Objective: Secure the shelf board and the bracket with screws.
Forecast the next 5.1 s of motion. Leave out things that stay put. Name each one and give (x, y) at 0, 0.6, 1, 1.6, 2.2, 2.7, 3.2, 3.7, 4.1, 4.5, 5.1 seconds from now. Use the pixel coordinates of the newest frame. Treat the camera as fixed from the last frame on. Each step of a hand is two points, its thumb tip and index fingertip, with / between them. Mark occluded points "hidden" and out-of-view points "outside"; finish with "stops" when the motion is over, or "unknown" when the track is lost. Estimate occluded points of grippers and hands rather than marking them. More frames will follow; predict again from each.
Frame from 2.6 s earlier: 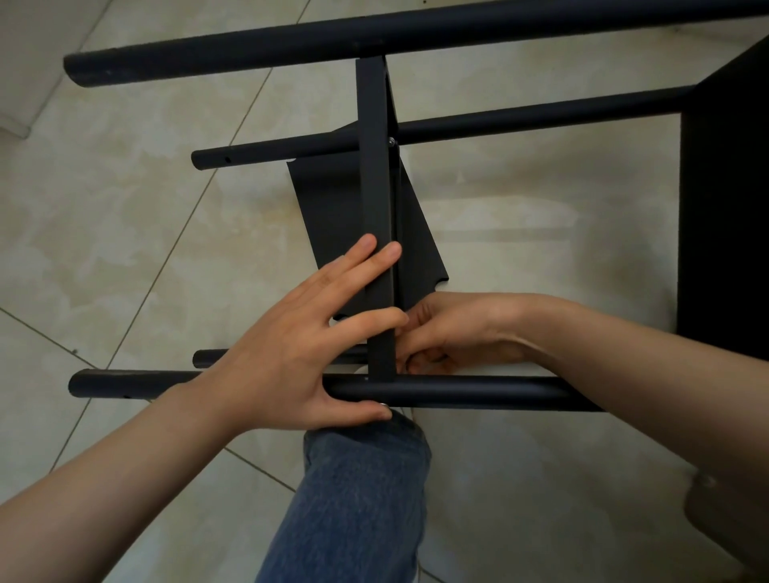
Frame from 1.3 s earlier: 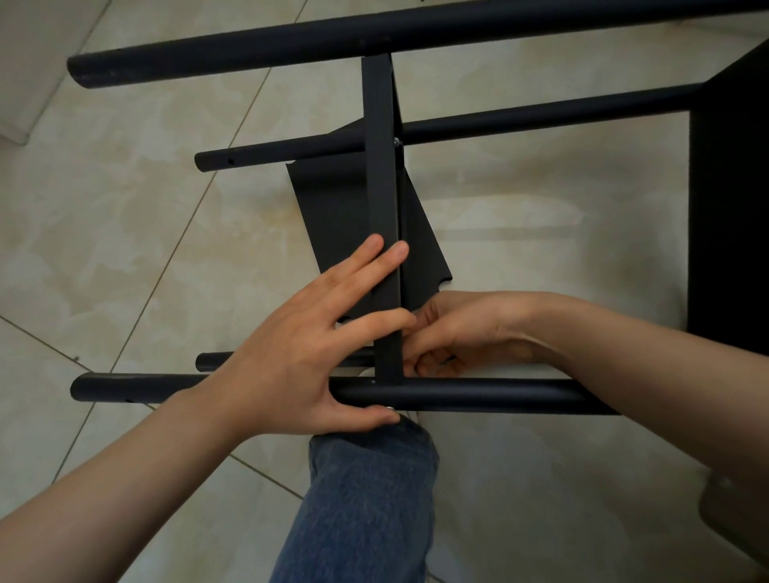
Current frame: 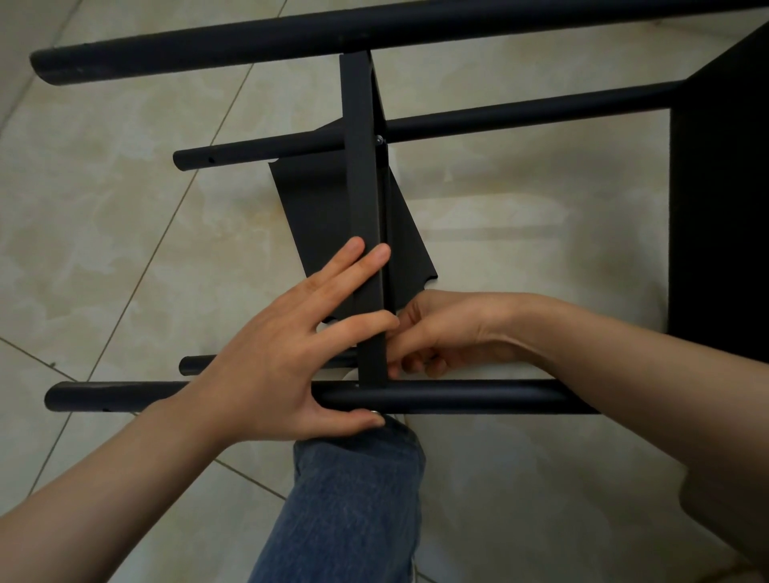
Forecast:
left hand: (389, 411)/(401, 317) (388, 409)/(399, 315) (389, 408)/(399, 314) (388, 410)/(398, 315) (389, 410)/(402, 316) (389, 410)/(399, 315) (390, 407)/(398, 315) (390, 409)/(400, 314) (388, 409)/(398, 315) (387, 399)/(396, 305) (385, 382)/(379, 295)
right hand: (377, 369)/(390, 377) (380, 370)/(387, 379) (376, 368)/(387, 380) (377, 369)/(387, 377) (376, 369)/(391, 379) (373, 366)/(387, 377) (376, 368)/(391, 378) (377, 369)/(387, 374) (373, 366)/(391, 378) (376, 356)/(388, 372) (424, 370)/(413, 349)

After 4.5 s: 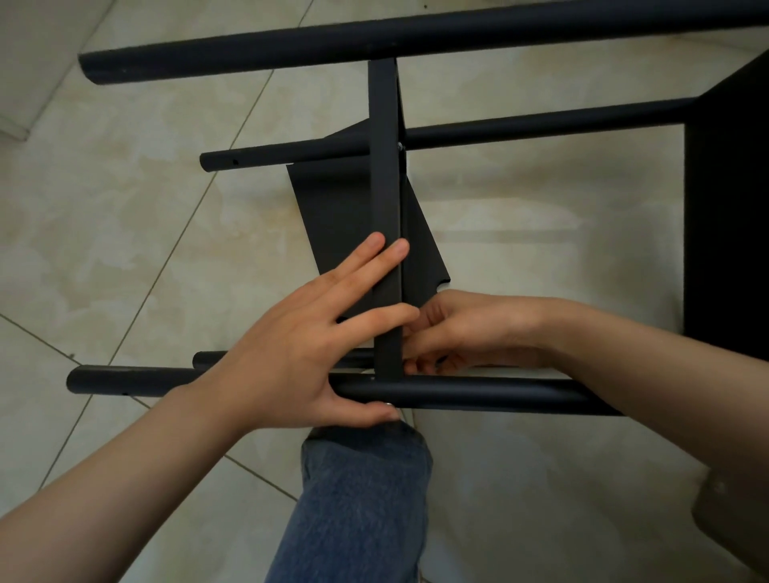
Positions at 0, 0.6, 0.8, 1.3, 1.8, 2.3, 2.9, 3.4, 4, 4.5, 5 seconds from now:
black shelf rack with four poles: (387, 219) (397, 216) (395, 219) (393, 228) (399, 214) (422, 140) hidden hidden hidden hidden hidden
left hand: (401, 400)/(412, 308) (401, 382)/(397, 297) (351, 381)/(369, 356) (263, 357)/(289, 361) (269, 328)/(292, 319) (205, 166)/(227, 162) unknown
right hand: (390, 357)/(403, 373) (439, 372)/(428, 352) (478, 365)/(446, 341) (479, 364)/(457, 337) (516, 339)/(472, 316) (603, 257)/(531, 211) outside unknown

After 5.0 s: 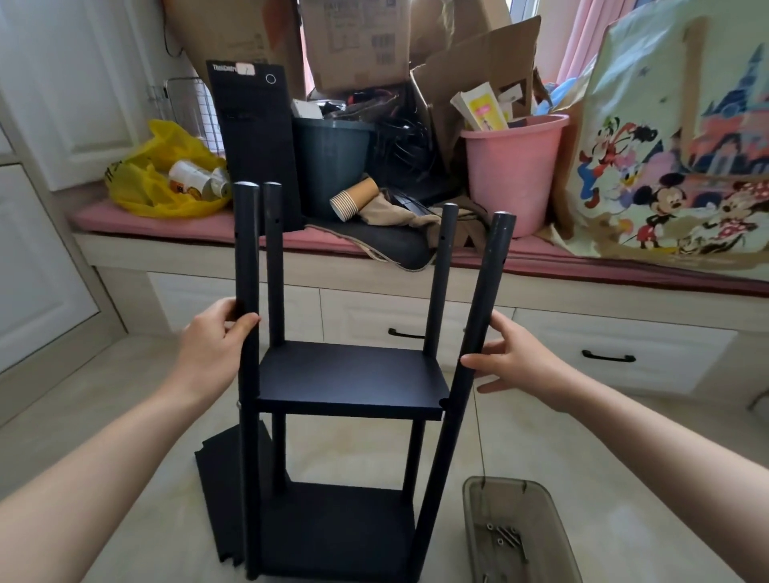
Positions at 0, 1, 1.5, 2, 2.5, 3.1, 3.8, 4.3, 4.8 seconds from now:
black shelf rack with four poles: (351, 377) (404, 377) (388, 388) (392, 388) (387, 385) (388, 383) (391, 387) (399, 390) (397, 389)
left hand: (254, 311)/(260, 308) (305, 313)/(304, 297) (287, 337)/(282, 321) (398, 413)/(400, 395) (441, 484)/(440, 407) (463, 475)/(437, 417) (458, 472)/(431, 420) (455, 473)/(427, 425) (452, 474)/(427, 424)
right hand: (461, 359)/(463, 314) (483, 393)/(487, 342) (454, 427)/(461, 381) (457, 432)/(465, 410) (450, 429)/(460, 407) (447, 422)/(456, 399) (507, 529)/(499, 524) (503, 582)/(488, 561) outside

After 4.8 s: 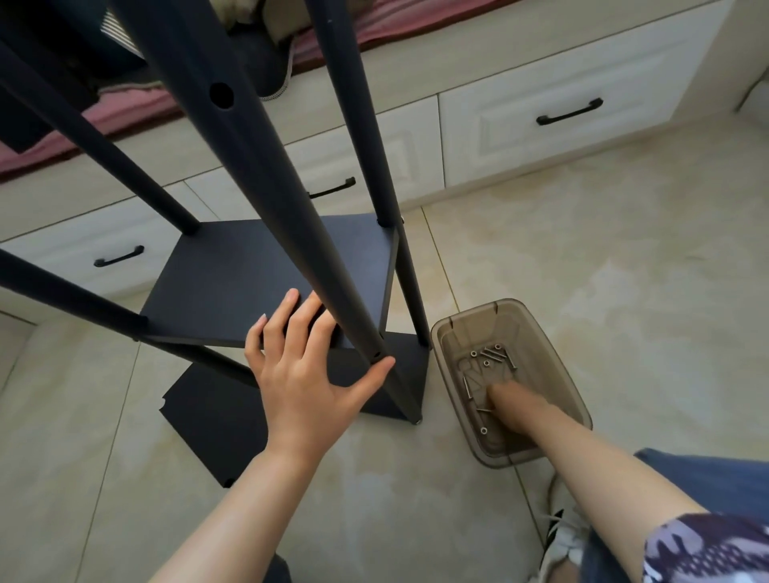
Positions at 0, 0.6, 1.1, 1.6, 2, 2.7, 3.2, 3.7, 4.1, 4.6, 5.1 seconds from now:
black shelf rack with four poles: (270, 279) (266, 282) (252, 284) (253, 285) (251, 283) (249, 285) stops
long silver screw: hidden (455, 350) (397, 374) (387, 372) (387, 369) (379, 357) hidden hidden hidden hidden hidden
right hand: (503, 401)/(495, 398) (458, 351)/(469, 359) (405, 393)/(409, 404) (395, 385)/(398, 399) (394, 383)/(397, 394) (375, 361)/(382, 367) (373, 358)/(379, 362) (365, 356)/(388, 357) (363, 358)/(387, 358) (371, 355)/(388, 356) (370, 356)/(388, 360)

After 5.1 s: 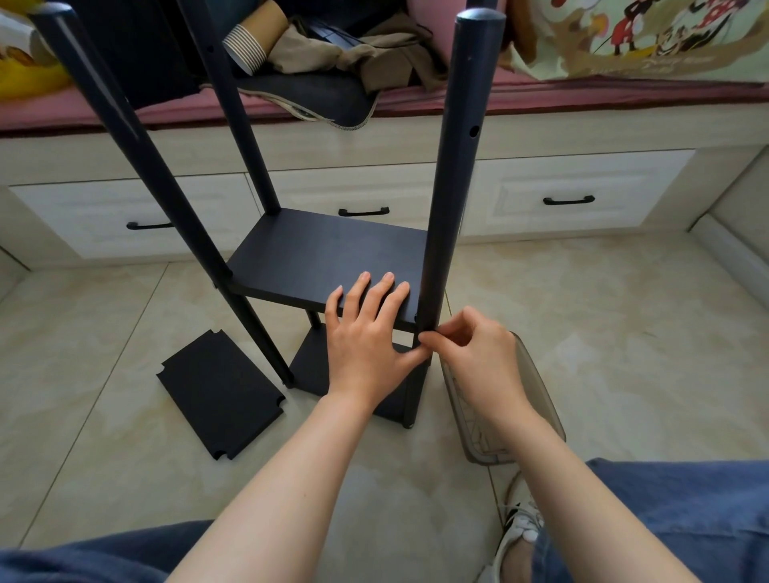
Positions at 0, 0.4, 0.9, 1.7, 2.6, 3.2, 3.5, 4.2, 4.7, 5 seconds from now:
black shelf rack with four poles: (330, 261) (332, 260) (333, 261) (335, 262) (332, 259) (335, 257) (333, 256) (347, 261) (351, 263) (353, 263)
left hand: (430, 334)/(399, 286) (399, 340)/(383, 322) (390, 315)/(397, 321) (399, 307)/(404, 305) (412, 329)/(392, 323) (435, 332)/(419, 293) (434, 333)/(423, 288) (431, 330)/(411, 302) (431, 326)/(411, 301) (430, 323)/(411, 293)
right hand: (424, 333)/(438, 338) (417, 328)/(439, 331) (435, 330)/(425, 292) (433, 330)/(423, 294) (428, 327)/(417, 291) (434, 319)/(421, 299) (429, 281)/(421, 302) (471, 336)/(459, 344) (471, 430)/(472, 427) (477, 434)/(468, 420)

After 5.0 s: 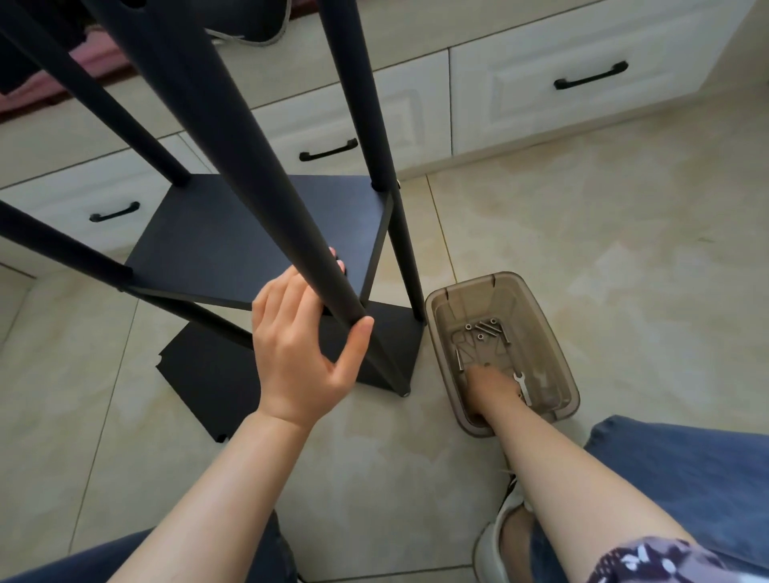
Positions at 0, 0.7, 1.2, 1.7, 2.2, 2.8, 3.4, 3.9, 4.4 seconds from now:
black shelf rack with four poles: (258, 238) (261, 239) (245, 241) (232, 234) (114, 216) outside (73, 377) (93, 384) (83, 384)
left hand: (361, 303)/(337, 265) (364, 305)/(343, 266) (370, 314)/(344, 271) (364, 311)/(355, 269) (205, 231)/(194, 183) outside/(4, 256) (47, 381)/(93, 369) (89, 394)/(110, 389) (85, 393)/(64, 365)
right hand: (482, 392)/(474, 375) (483, 360)/(475, 362) (395, 282)/(387, 298) (371, 289)/(361, 308) (248, 216)/(254, 237) (101, 234)/(110, 250) (108, 295)/(126, 303) (117, 317)/(137, 323) (118, 321)/(137, 328)

